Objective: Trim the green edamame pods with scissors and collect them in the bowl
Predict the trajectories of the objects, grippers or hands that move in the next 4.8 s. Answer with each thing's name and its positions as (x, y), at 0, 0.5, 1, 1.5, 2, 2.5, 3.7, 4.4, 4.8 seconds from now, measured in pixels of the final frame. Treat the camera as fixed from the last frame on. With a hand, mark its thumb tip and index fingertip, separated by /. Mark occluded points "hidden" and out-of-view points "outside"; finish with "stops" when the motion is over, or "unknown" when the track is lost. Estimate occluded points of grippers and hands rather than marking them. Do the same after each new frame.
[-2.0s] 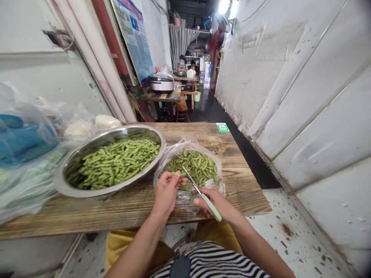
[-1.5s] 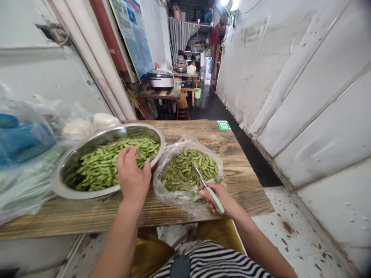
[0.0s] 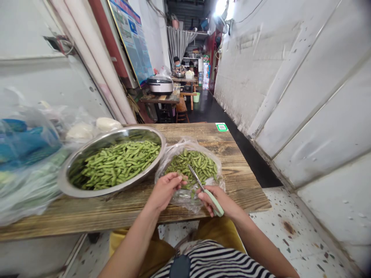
left hand: (184, 177)/(184, 177) (183, 178)/(180, 176) (146, 161)/(137, 150) (187, 172)/(188, 171) (186, 175)/(185, 174) (185, 172)/(184, 176) unknown
right hand: (197, 195)/(198, 197) (192, 200)/(195, 203) (199, 191)/(201, 196) (203, 191)/(205, 198) (196, 201)/(200, 200) (192, 202)/(197, 203) (198, 197)/(202, 198) (197, 199)/(201, 199) (193, 197)/(196, 197)

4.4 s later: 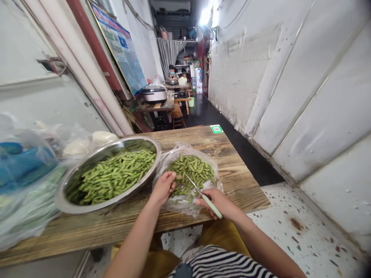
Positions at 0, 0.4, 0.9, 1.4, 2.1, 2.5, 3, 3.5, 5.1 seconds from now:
green edamame pod: hidden hidden hidden hidden hidden hidden (175, 176) (180, 182) hidden
left hand: (178, 173)/(176, 176) (179, 177)/(177, 179) (183, 180)/(182, 182) (180, 178)/(176, 182) unknown
right hand: (195, 203)/(200, 203) (191, 202)/(195, 202) (187, 202)/(195, 204) (188, 203)/(194, 205) (194, 200)/(198, 200) (199, 197)/(199, 196) (193, 199)/(194, 202) (185, 202)/(193, 207) (195, 200)/(199, 201)

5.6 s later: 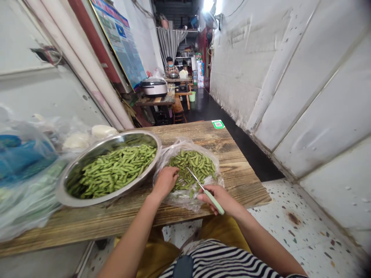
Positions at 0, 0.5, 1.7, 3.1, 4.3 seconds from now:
right hand: (197, 197)/(200, 197) (191, 203)/(196, 201) (191, 200)/(196, 202) stops

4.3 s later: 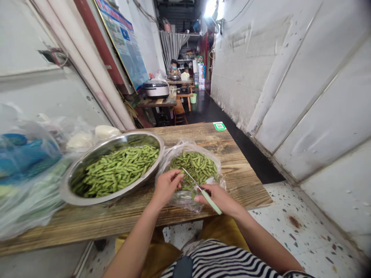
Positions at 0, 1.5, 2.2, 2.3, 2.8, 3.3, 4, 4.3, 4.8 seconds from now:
left hand: (184, 175)/(185, 176) (183, 176)/(185, 179) (174, 172)/(174, 170) (179, 172)/(178, 169) (185, 171)/(185, 175) (185, 176)/(184, 178) (183, 174)/(181, 176) (183, 174)/(182, 177) (159, 157)/(161, 151)
right hand: (195, 200)/(201, 199) (194, 202)/(198, 198) (200, 193)/(205, 194) (200, 194)/(204, 194) (199, 198)/(202, 197) (191, 200)/(200, 200) (192, 197)/(195, 200) (191, 196)/(199, 202) (199, 190)/(203, 197)

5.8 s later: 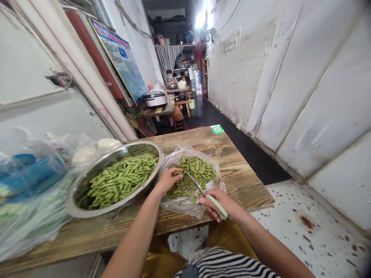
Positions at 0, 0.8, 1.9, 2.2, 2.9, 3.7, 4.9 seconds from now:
scissors with pale green handles: (206, 195) (208, 200) (201, 190) (202, 186) (211, 182) (212, 183) (201, 191)
green edamame pod: hidden (174, 177) (181, 182) (183, 178) (180, 179) (190, 175) (171, 184)
left hand: (184, 177)/(184, 172) (174, 177)/(177, 174) (184, 182)/(187, 183) (185, 176)/(189, 180) (181, 177)/(183, 178) (189, 173)/(191, 175) (182, 180)/(182, 181)
right hand: (199, 199)/(202, 203) (197, 205)/(200, 202) (195, 199)/(195, 197) (196, 194)/(198, 192) (205, 190)/(206, 189) (206, 191)/(207, 193) (195, 199)/(198, 192)

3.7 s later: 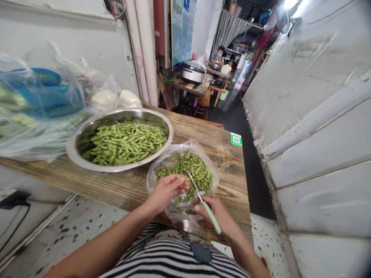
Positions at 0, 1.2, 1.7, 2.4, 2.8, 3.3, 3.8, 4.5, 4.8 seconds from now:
scissors with pale green handles: (203, 202) (188, 200) (189, 197) (188, 197) (188, 197) (187, 197) (193, 193) (195, 195) (189, 197)
green edamame pod: (187, 180) (165, 176) (163, 176) (164, 178) (171, 175) (172, 175) (124, 139) hidden hidden
left hand: (187, 178)/(187, 179) (176, 177)/(176, 177) (176, 177)/(175, 177) (176, 179)/(175, 179) (174, 171)/(171, 173) (174, 172)/(169, 177) (141, 137)/(136, 129) (182, 173)/(185, 172) (178, 174)/(180, 175)
right hand: (193, 208)/(193, 207) (179, 205)/(185, 197) (179, 203)/(186, 192) (179, 201)/(185, 201) (177, 203)/(180, 196) (175, 201)/(178, 200) (182, 195)/(185, 196) (184, 198)/(189, 194) (179, 201)/(186, 194)

